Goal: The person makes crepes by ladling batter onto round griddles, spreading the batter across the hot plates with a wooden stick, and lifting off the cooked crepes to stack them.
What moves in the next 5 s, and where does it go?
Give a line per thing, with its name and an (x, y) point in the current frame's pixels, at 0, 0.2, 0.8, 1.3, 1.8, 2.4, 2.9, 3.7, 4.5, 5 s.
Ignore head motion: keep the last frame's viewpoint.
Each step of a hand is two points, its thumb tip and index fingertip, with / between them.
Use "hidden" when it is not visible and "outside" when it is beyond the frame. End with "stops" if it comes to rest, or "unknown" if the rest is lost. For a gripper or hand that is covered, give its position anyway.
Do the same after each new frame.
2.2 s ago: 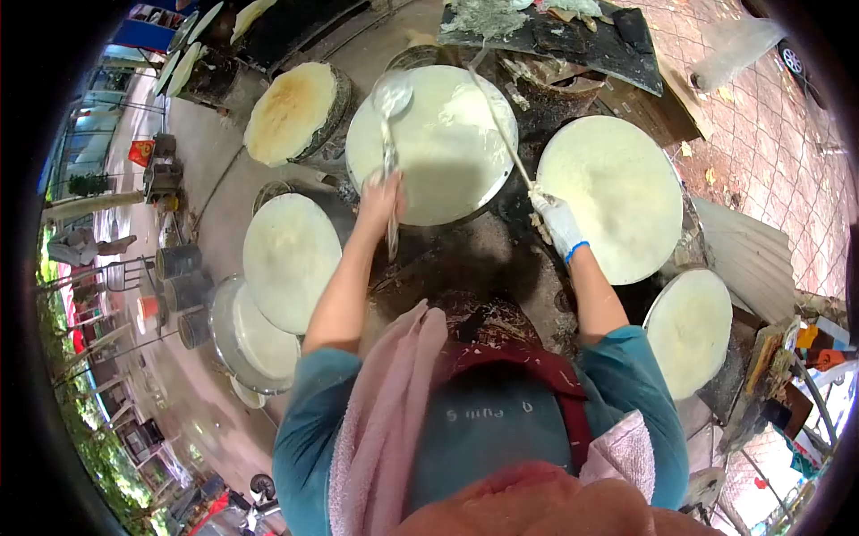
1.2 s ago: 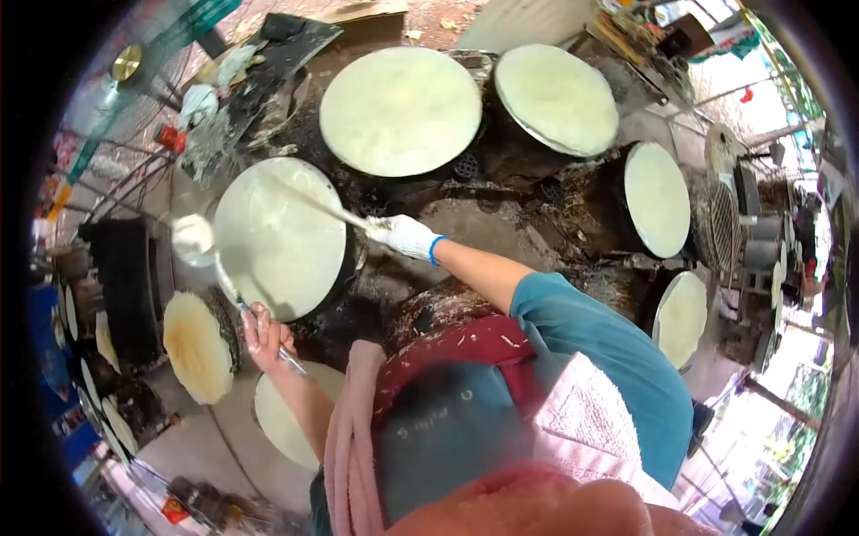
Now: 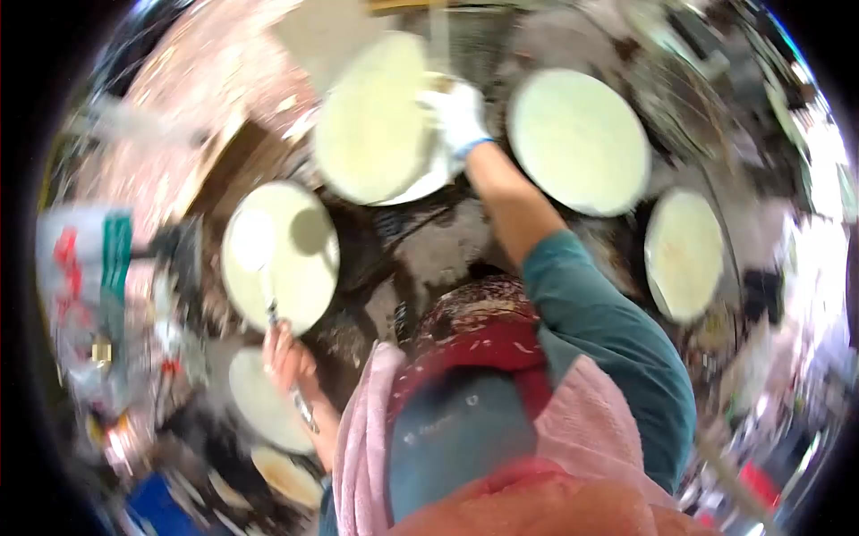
metal ladle: (270, 301) (282, 307) (450, 336) (522, 391) (407, 471) outside outside outside (510, 530) outside
long wooden spreading stick: (439, 47) (526, 61) (731, 300) (724, 255) (742, 224) outside outside outside (506, 524) (577, 503)
large round crepe, golden on one side: (376, 118) (396, 112) (667, 262) (666, 265) (671, 318) outside outside (287, 496) stops
left hand: (264, 332)/(278, 331) (274, 335)/(291, 333) (421, 371)/(452, 374) (496, 422)/(532, 421) (409, 488)/(424, 487) outside outside outside (527, 528)/(529, 525) outside
right hand: (420, 101)/(425, 87) (485, 76)/(495, 64) (703, 311)/(705, 305) (700, 306)/(712, 300) (713, 304)/(729, 288) outside outside outside (560, 511)/(541, 509) (616, 479)/(608, 474)

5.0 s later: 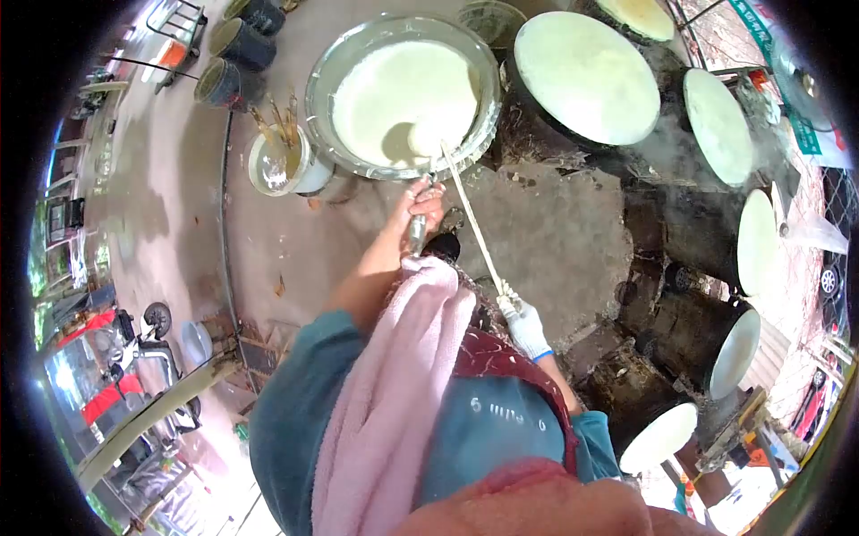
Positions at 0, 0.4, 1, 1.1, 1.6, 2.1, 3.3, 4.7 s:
metal ladle: (428, 181) (372, 36) (614, 306) (593, 384) (562, 484) (617, 475) (638, 426) (610, 419)
long wooden spreading stick: (474, 225) (618, 206) (560, 397) (515, 435) (527, 494) (557, 476) (556, 475) (559, 452)
left hand: (426, 177)/(436, 189) (366, 32)/(383, 42) (603, 291)/(585, 299) (591, 374)/(574, 376) (559, 484)/(551, 480) (604, 467)/(607, 464) (625, 422)/(623, 418) (609, 406)/(614, 399)
right hand: (501, 301)/(501, 291) (556, 294)/(578, 283) (498, 389)/(505, 397) (465, 413)/(466, 419) (501, 471)/(498, 479) (543, 457)/(533, 457) (530, 474)/(528, 472) (527, 470)/(527, 462)

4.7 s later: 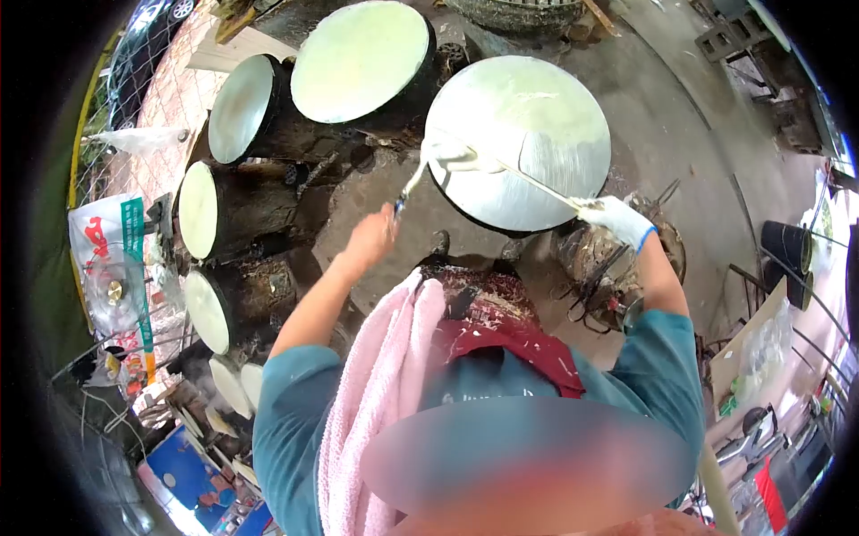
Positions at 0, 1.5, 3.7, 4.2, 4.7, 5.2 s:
metal ladle: (413, 181) (362, 227) (467, 166) (216, 123) (217, 103) (175, 139)
long wooden spreading stick: (526, 177) (546, 197) (545, 228) (436, 148) (235, 93) (239, 88)
left hand: (397, 221)/(387, 220) (368, 272)/(371, 279) (453, 169)/(453, 179) (217, 129)/(225, 136) (223, 105)/(225, 113) (185, 150)/(186, 151)
right hand: (582, 217)/(575, 207) (552, 259)/(561, 265) (538, 266)/(536, 259) (456, 225)/(469, 210) (246, 120)/(257, 107) (243, 117)/(251, 112)

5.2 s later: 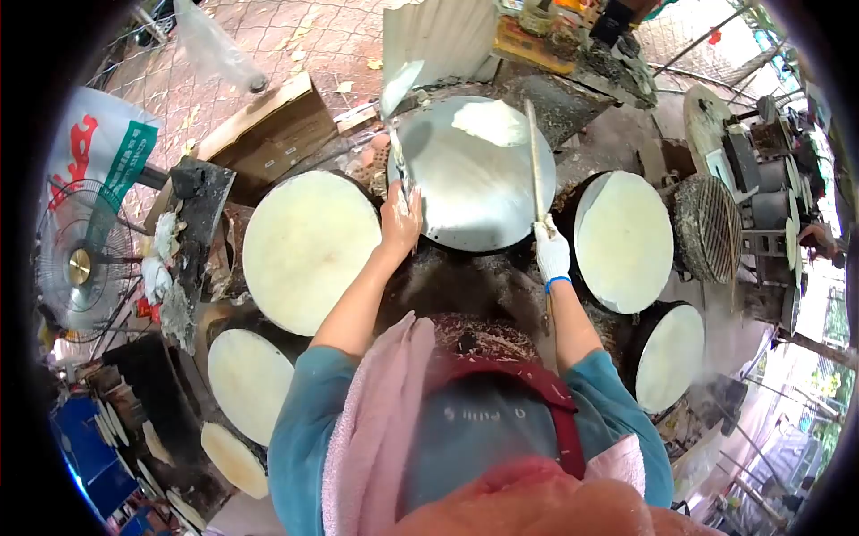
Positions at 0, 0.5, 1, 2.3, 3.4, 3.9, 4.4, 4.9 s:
metal ladle: (397, 145) (375, 232) (392, 265) (396, 214) (354, 309) (413, 314) (443, 301) (449, 302)
long wooden spreading stick: (536, 172) (492, 164) (488, 147) (468, 159) (477, 223) (474, 232) (523, 166) (532, 143)
left hand: (417, 190)/(410, 189) (393, 261)/(394, 274) (415, 289)/(419, 305) (407, 245)/(396, 254) (374, 339)/(377, 347) (440, 344)/(442, 355) (467, 333)/(469, 348) (474, 332)/(475, 345)
right hand: (529, 223)/(531, 218) (525, 207)/(523, 213) (546, 177)/(542, 177) (535, 163)/(528, 161) (482, 264)/(485, 269) (531, 261)/(539, 261) (558, 214)/(567, 201) (561, 199)/(564, 183)

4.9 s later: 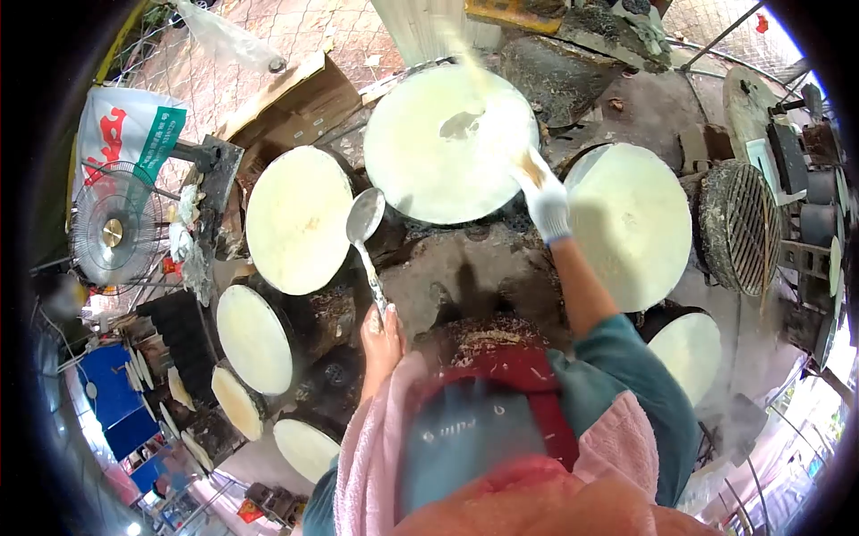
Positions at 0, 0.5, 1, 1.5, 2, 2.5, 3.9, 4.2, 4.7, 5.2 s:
metal ladle: (370, 272) (383, 244) (419, 138) (385, 180) (352, 174) (366, 184) (397, 464) outside (379, 499) (418, 507)
long wooden spreading stick: (491, 107) (514, 192) (513, 203) (406, 205) (563, 131) (645, 127) hidden (496, 371) (405, 471) (434, 494)
large round pale crepe: (625, 225) (625, 225) (625, 225) (625, 225) (625, 225) (640, 235) (754, 233) stops
left hand: (393, 305)/(395, 319) (404, 275)/(410, 286) (423, 148)/(419, 160) (388, 180)/(392, 188) (334, 184)/(350, 194) (343, 203)/(360, 210) (406, 476)/(420, 474) outside/(416, 534) (392, 503)/(395, 502) (423, 509)/(427, 507)
right hand: (526, 169)/(534, 152) (536, 219)/(530, 223) (507, 250)/(513, 240) (427, 243)/(424, 244) (528, 210)/(576, 205) (626, 193)/(644, 188) (728, 269)/(740, 266) (507, 395)/(514, 376) (447, 481)/(433, 474) (465, 495)/(463, 486)

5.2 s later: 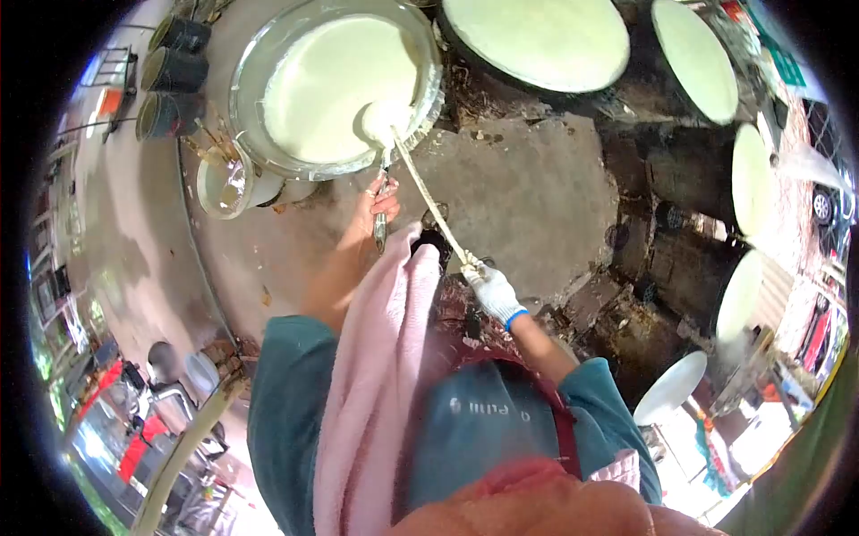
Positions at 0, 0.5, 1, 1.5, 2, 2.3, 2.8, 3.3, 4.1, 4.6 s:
metal ladle: (385, 163) (266, 187) (629, 179) (688, 409) (671, 421) (717, 404) (740, 372) (732, 369) (723, 360) (718, 365)
long wooden spreading stick: (431, 201) (515, 219) (651, 311) (608, 432) (648, 428) (669, 422) (657, 438) (680, 409) (681, 399) (673, 405)
left hand: (378, 173)/(390, 184) (258, 211)/(295, 217) (594, 218)/(582, 244) (689, 408)/(679, 413) (667, 423)/(665, 417) (706, 405)/(708, 400) (731, 371)/(729, 368) (723, 371)/(720, 369) (713, 365)/(710, 365) (711, 360)/(714, 353)
right hand: (468, 272)/(470, 259) (535, 334)/(558, 303) (601, 358)/(612, 352) (576, 430)/(574, 429) (630, 424)/(625, 427) (658, 415)/(652, 412) (650, 428)/(644, 427) (653, 420)/(651, 414) (653, 427)/(650, 420) (646, 432)/(646, 426)

